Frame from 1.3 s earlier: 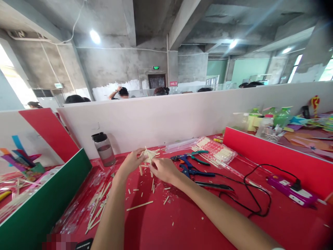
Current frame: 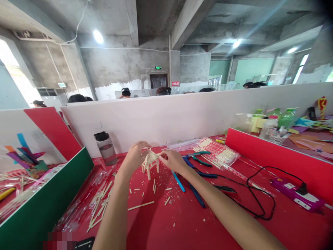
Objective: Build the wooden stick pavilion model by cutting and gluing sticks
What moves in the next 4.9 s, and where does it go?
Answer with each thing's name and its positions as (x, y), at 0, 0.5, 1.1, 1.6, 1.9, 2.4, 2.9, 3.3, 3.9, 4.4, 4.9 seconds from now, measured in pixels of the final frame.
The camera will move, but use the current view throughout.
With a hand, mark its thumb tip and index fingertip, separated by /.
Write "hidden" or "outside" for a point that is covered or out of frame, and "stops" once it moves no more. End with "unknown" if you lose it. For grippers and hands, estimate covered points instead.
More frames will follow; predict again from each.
left hand: (148, 150)/(152, 148) (154, 156)/(157, 157) (152, 157)/(155, 159) (155, 158)/(156, 159) (154, 157)/(157, 160) (154, 157)/(156, 159) (154, 157)/(155, 159) (160, 149)/(162, 150) (157, 148)/(159, 149) (160, 149)/(161, 149) (141, 150)/(142, 151)
right hand: (160, 157)/(160, 158) (160, 158)/(160, 161) (165, 154)/(164, 157) (164, 157)/(161, 159) (160, 162)/(157, 163) (157, 164)/(155, 165) (160, 162)/(159, 164) (162, 152)/(161, 153) (164, 149)/(162, 149) (164, 149)/(163, 149) (179, 153)/(182, 153)

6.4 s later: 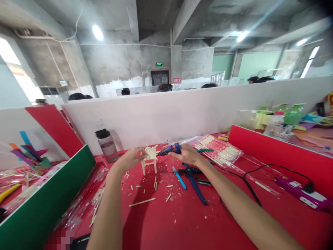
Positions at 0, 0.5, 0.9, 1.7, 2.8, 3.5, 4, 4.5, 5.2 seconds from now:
blue hot glue gun: (172, 149) (172, 150) (172, 150) (171, 150) (172, 149) (175, 140) (181, 149) (179, 152) (179, 152)
right hand: (170, 154)/(176, 157) (168, 155)/(176, 158) (171, 154)/(174, 153) (169, 155)/(174, 157) (170, 154)/(173, 156) (173, 147)/(178, 151) (187, 156)/(184, 155) (183, 157)/(185, 156) (185, 159)/(188, 155)

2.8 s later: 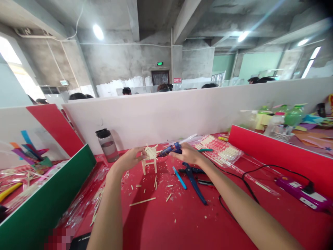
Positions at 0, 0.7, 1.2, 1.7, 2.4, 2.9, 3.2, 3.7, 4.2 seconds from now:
blue hot glue gun: (173, 149) (175, 139) (181, 148) (179, 152) (179, 152) (181, 152) (182, 153) (185, 153) (185, 153)
left hand: (146, 156)/(147, 158) (146, 157)/(147, 158) (146, 155)/(146, 158) (145, 156)/(145, 159) (145, 156)/(146, 158) (150, 148)/(151, 152) (156, 147)/(158, 150) (148, 148)/(148, 146) (149, 153)/(149, 151)
right hand: (170, 154)/(173, 156) (173, 147)/(178, 150) (187, 156)/(184, 154) (183, 157)/(185, 156) (185, 159)/(188, 155) (165, 152)/(162, 147) (160, 151)/(157, 150) (161, 155)/(159, 155) (159, 158)/(157, 158)

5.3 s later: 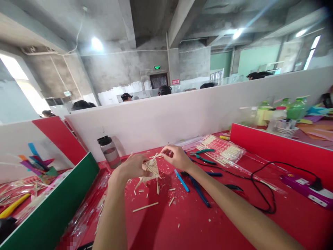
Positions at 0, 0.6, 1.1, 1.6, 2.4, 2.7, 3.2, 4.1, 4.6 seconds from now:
wooden stick pavilion model: (150, 170) (147, 149) (147, 149) (148, 149) (148, 149) (148, 150) (148, 150) (149, 152) (148, 168)
left hand: (149, 175)/(149, 169) (146, 154)/(144, 144) (147, 154)/(145, 144) (147, 154)/(145, 144) (148, 153)/(147, 144) (148, 154)/(147, 145) (148, 155)/(147, 145) (150, 156)/(148, 147) (146, 170)/(147, 158)
right hand: (163, 154)/(162, 156) (162, 152)/(161, 152) (161, 153)/(160, 153) (161, 153)/(160, 153) (162, 153)/(160, 153) (161, 154)/(160, 150) (161, 154)/(158, 153) (160, 158)/(158, 152) (159, 172)/(159, 163)

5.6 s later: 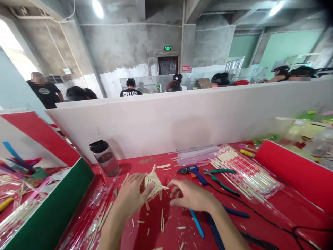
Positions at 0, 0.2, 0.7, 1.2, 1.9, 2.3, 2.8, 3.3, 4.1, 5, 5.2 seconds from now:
wooden stick pavilion model: (153, 185) (153, 184) (153, 184) (154, 174) (154, 171) (155, 174) (151, 184) (151, 183) (149, 184) (147, 186) (147, 186)
left hand: (152, 184)/(148, 183) (152, 185)/(149, 177) (152, 188)/(149, 180) (152, 182)/(147, 163) (153, 179)/(147, 162) (155, 179)/(150, 164) (149, 180)/(145, 176) (149, 180)/(145, 178) (144, 176)/(145, 179) (141, 178)/(143, 174) (141, 178)/(143, 174)
right hand: (173, 203)/(168, 190) (172, 199)/(168, 186) (169, 198)/(171, 193) (168, 190)/(166, 171) (172, 182)/(167, 178) (173, 181)/(169, 179) (165, 186)/(162, 178) (165, 181)/(162, 181) (164, 183)/(162, 177) (157, 197)/(158, 196) (157, 197)/(159, 196)

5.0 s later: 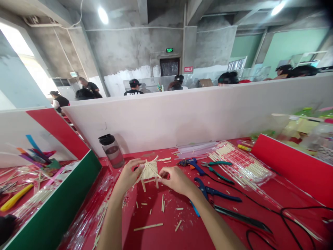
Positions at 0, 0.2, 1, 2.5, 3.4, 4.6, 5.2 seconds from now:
short wooden stick piece: (180, 209) (180, 209) (180, 209) (180, 209) (180, 209) (180, 192) (180, 196)
left hand: (144, 165)/(146, 163) (144, 165)/(146, 163) (143, 165)/(144, 165) (149, 170)/(146, 168) stops
right hand: (158, 180)/(159, 179) (158, 180)/(159, 180) (160, 179)/(161, 176) (165, 169)/(164, 171) (183, 207)/(181, 205) (178, 193)/(175, 191) (177, 199)/(180, 201)

